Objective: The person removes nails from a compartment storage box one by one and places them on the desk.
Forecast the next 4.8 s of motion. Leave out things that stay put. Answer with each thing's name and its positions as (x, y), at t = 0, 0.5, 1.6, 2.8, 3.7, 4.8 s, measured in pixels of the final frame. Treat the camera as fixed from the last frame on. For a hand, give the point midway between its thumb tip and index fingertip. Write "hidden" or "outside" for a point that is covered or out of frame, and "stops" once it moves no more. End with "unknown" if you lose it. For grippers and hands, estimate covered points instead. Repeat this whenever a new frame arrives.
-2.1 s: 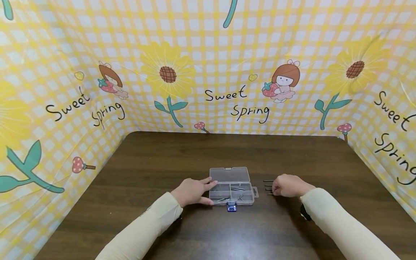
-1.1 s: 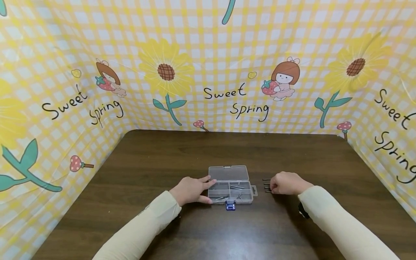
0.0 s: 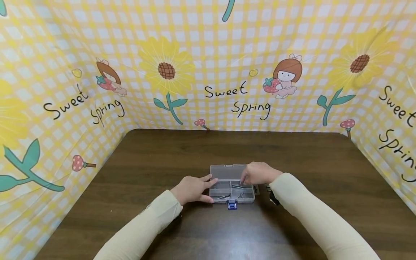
silver metal nail: hidden hidden (239, 186) (258, 185) (276, 193) (274, 194)
right hand: (236, 182) (233, 186) (234, 184) (252, 185) (270, 193) (270, 195)

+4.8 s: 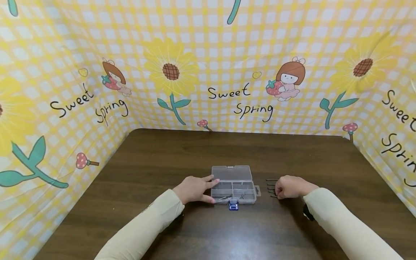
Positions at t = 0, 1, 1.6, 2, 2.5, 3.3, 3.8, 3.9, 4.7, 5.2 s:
silver metal nail: hidden hidden hidden hidden hidden (242, 187) (245, 183) (246, 182) (265, 186) (284, 190)
right hand: (271, 197) (264, 190) (245, 182) (234, 186) (235, 187) (238, 185) (241, 182) (243, 182) (262, 186) (277, 192)

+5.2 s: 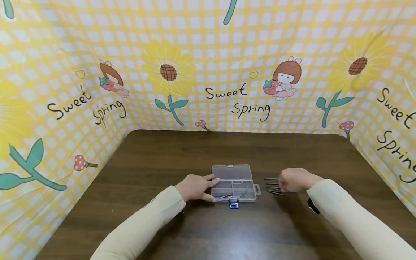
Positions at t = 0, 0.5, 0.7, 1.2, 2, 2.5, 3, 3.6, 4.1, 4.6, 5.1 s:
silver metal nail: (281, 188) (281, 194) (279, 195) stops
right hand: (275, 190) (275, 193) (275, 194) (274, 196) (263, 188) (246, 181) (235, 184) (233, 186) (235, 185) stops

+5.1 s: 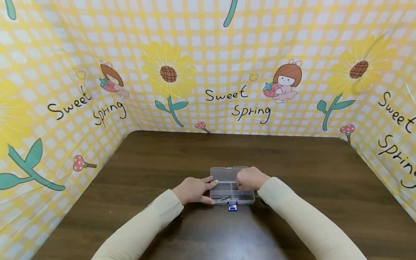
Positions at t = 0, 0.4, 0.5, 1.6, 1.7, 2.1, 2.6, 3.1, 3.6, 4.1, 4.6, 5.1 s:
silver metal nail: (239, 187) (238, 187) (239, 186) (273, 180) (273, 180) (271, 181) (270, 182) hidden hidden hidden hidden hidden
right hand: (236, 186) (236, 184) (236, 183) (270, 179) (270, 179) (269, 181) (267, 182) (245, 179) (233, 179) (234, 184) stops

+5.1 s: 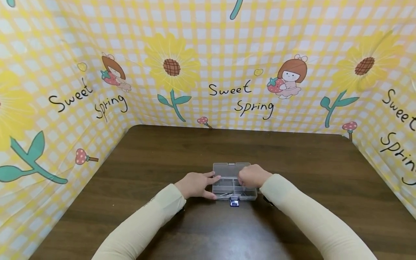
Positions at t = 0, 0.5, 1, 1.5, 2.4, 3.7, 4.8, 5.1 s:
silver metal nail: (241, 183) (241, 183) (244, 180) (256, 181) (280, 190) (281, 199) stops
right hand: (239, 181) (239, 180) (240, 182) (252, 183) (273, 192) (279, 200) (260, 186) (249, 184)

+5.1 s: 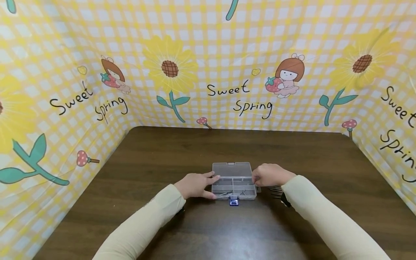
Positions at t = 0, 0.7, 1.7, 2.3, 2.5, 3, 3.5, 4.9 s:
silver metal nail: hidden hidden hidden (242, 193) (242, 193) (244, 192) (243, 189) (272, 173)
right hand: (248, 183) (237, 184) (238, 190) (240, 191) (243, 188) (244, 188) (240, 189) (267, 174)

